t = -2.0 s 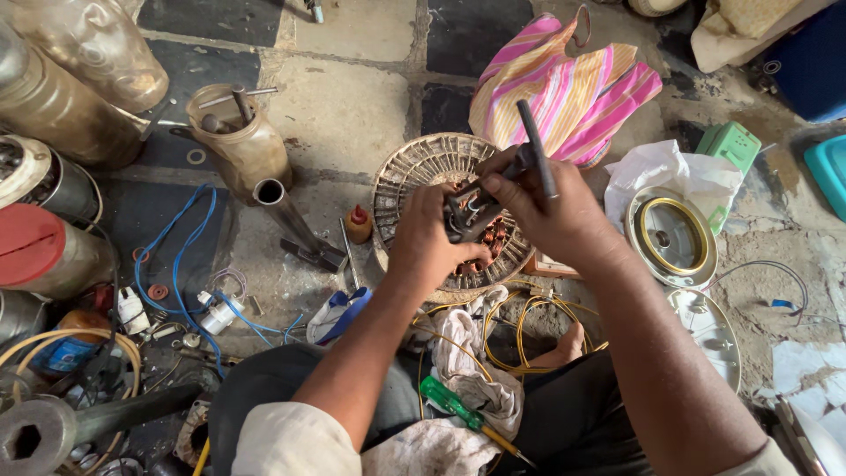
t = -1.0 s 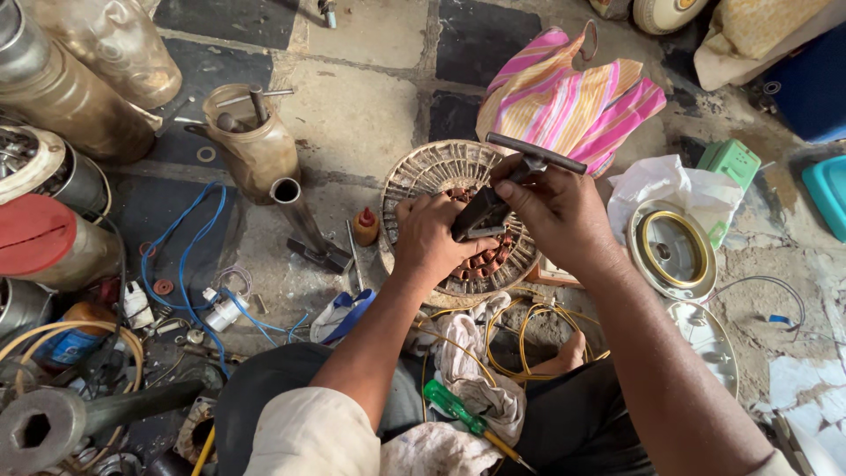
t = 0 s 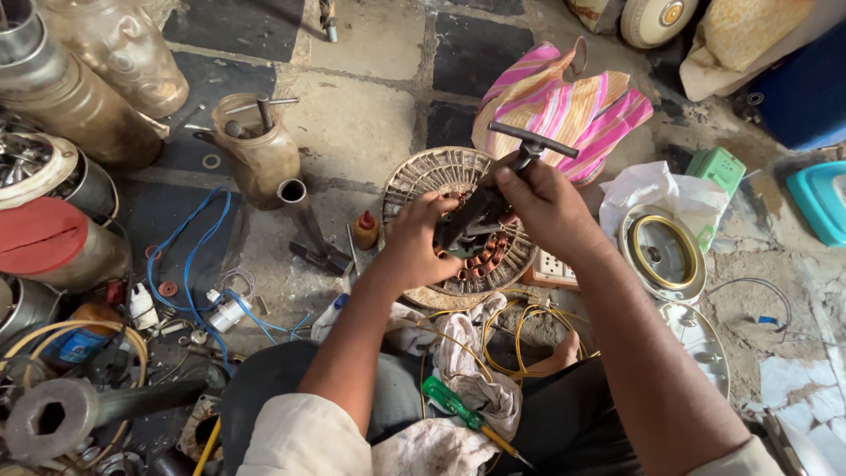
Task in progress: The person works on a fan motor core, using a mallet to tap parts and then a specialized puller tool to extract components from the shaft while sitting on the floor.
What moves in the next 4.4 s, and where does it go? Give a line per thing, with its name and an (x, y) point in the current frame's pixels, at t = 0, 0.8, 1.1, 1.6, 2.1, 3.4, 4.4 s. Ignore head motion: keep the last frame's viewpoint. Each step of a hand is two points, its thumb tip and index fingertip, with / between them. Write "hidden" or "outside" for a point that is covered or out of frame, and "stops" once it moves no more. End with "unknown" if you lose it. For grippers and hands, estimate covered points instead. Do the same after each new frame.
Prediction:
black T-handle bearing puller: (492, 189) (591, 150) (658, 149) (692, 178) (581, 148) (509, 172) (510, 178)
left hand: (458, 260)/(450, 200) (439, 219)/(418, 213) (453, 224)/(427, 202) (493, 212)/(479, 202) (489, 200)/(497, 188) (491, 244)/(463, 189) (441, 232)/(448, 182)
right hand: (502, 172)/(491, 181) (626, 125)/(600, 146) (723, 129)/(688, 143) (745, 161)/(715, 175) (583, 138)/(583, 139) (513, 155)/(516, 157) (525, 165)/(510, 157)

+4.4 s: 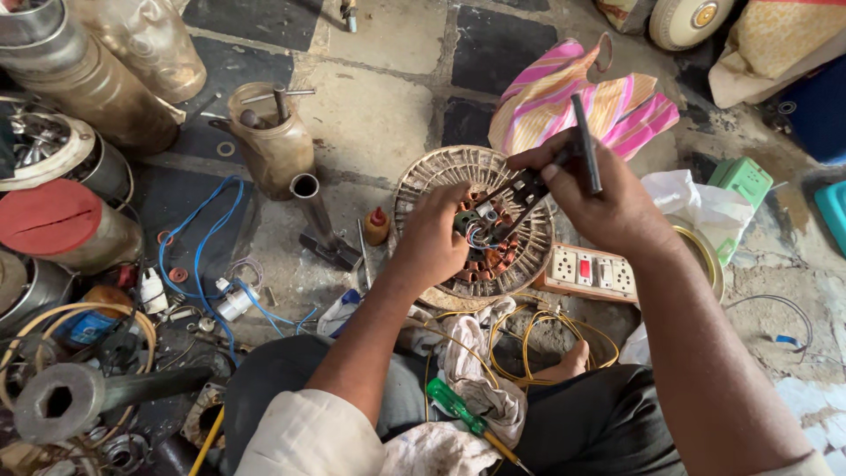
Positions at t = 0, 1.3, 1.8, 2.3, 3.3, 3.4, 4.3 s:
black T-handle bearing puller: (531, 182) (509, 195) (509, 200) (513, 194) (503, 198) (501, 196) (516, 190)
left hand: (455, 233)/(466, 181) (506, 236)/(476, 198) (507, 238)/(486, 210) (506, 209)/(496, 198) (476, 212)/(480, 193) (467, 218)/(475, 192) (515, 223)/(507, 196)
right hand: (548, 171)/(533, 161) (513, 183)/(509, 173) (519, 239)/(522, 212) (511, 243)/(518, 213) (512, 233)/(512, 206) (511, 234)/(510, 206) (576, 164)/(558, 115)

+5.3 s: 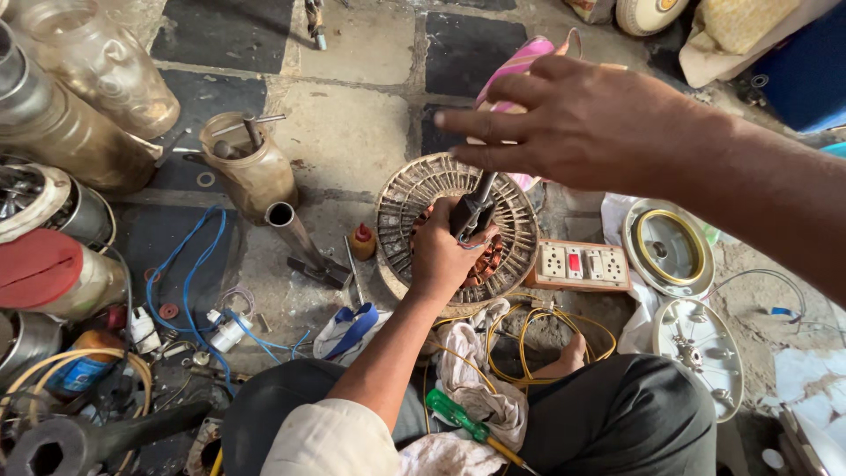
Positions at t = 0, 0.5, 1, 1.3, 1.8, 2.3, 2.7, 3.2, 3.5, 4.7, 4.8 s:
right hand: (511, 149)/(467, 116) (530, 168)/(473, 119) (517, 156)/(519, 134) (494, 158)/(493, 138) (507, 188)/(455, 140) (513, 186)/(462, 143) (515, 193)/(456, 132) (510, 161)/(456, 128) (496, 148)/(485, 112) (494, 165)/(476, 125) (521, 185)/(460, 124)

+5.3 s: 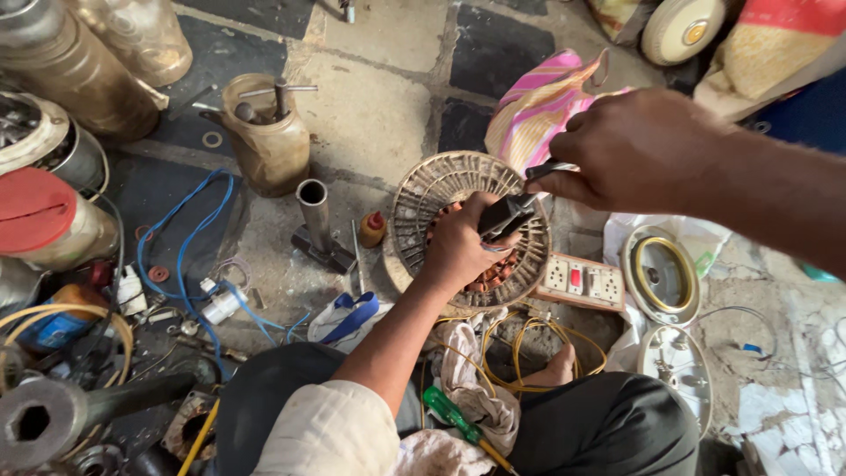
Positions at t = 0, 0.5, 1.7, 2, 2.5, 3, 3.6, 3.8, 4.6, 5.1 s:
black T-handle bearing puller: (518, 206) (517, 200) (584, 271) (583, 276) (573, 277) (515, 205) (519, 203) (513, 206) (520, 203) (506, 220)
copper-wound fan motor stator with shaft: (473, 246) (472, 244) (484, 225) (491, 222) (491, 225) (474, 249) (469, 237) (469, 239) stops
left hand: (517, 230)/(499, 211) (519, 229)/(499, 208) (516, 239)/(535, 227) (516, 244)/(536, 237) (523, 232)/(532, 233) (515, 242)/(494, 214) (511, 236)/(489, 205) (509, 234)/(486, 206) (514, 238)/(493, 208) (515, 239)/(495, 205)
right hand: (548, 188)/(567, 163) (515, 139)/(540, 149) (656, 320)/(611, 274) (623, 322)/(611, 271) (614, 282)/(608, 265) (606, 186)/(564, 198) (567, 196)/(538, 177) (567, 192)/(517, 182) (591, 195)/(554, 124) (564, 238)/(522, 235)

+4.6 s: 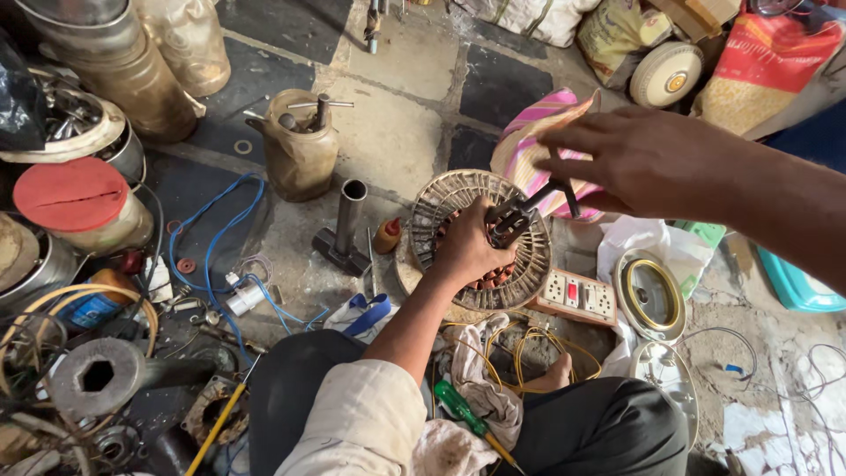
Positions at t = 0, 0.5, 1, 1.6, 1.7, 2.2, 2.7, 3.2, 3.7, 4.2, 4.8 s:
black T-handle bearing puller: (522, 210) (510, 225) (520, 216) (520, 210) (522, 211) (523, 211) (524, 215) (519, 222) (518, 225) (520, 218) (546, 234)
copper-wound fan motor stator with shaft: (476, 249) (477, 250) (477, 246) (476, 245) (478, 248) (477, 248) (479, 248) (481, 247) (481, 249) (483, 247) (468, 213)
right hand: (583, 199)/(553, 140) (561, 235)/(526, 232) (571, 204)/(531, 203) (530, 167)/(543, 176) (539, 162)/(549, 159) (565, 205)/(544, 165) (586, 186)/(513, 176) (577, 199)/(567, 168) (573, 243)/(530, 203) (530, 202)/(559, 202) (592, 250)/(580, 217)

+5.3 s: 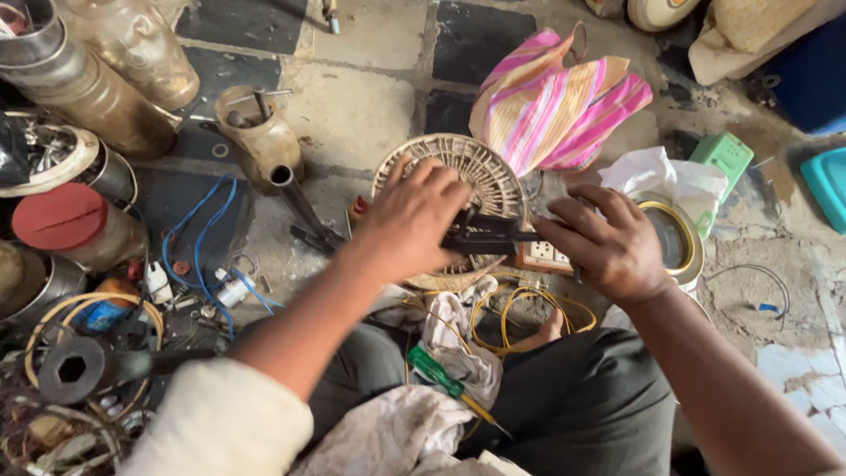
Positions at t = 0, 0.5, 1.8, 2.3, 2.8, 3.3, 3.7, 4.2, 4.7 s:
black T-handle bearing puller: (502, 237) (520, 235) (513, 203) (520, 211) (517, 212) (514, 207) (521, 211) (515, 202) (554, 196)
copper-wound fan motor stator with shaft: (420, 212) (426, 237) hidden (379, 166) (358, 179) (355, 94) (405, 95) (436, 100) (456, 173)
left hand: (461, 265)/(466, 191) (458, 274)/(460, 221) (437, 171)/(420, 118) (376, 165)/(368, 136) (358, 164)/(333, 167) (354, 92)/(335, 82) (374, 81)/(375, 68) (420, 86)/(411, 73) (465, 188)/(475, 165)
right hand: (559, 246)/(542, 217) (569, 225)/(575, 215) (561, 239)/(571, 224) (566, 256)/(579, 241) (569, 248)/(573, 244) (566, 246)/(567, 242) (561, 246)/(564, 238) (574, 231)/(566, 224) (597, 228)/(591, 218)

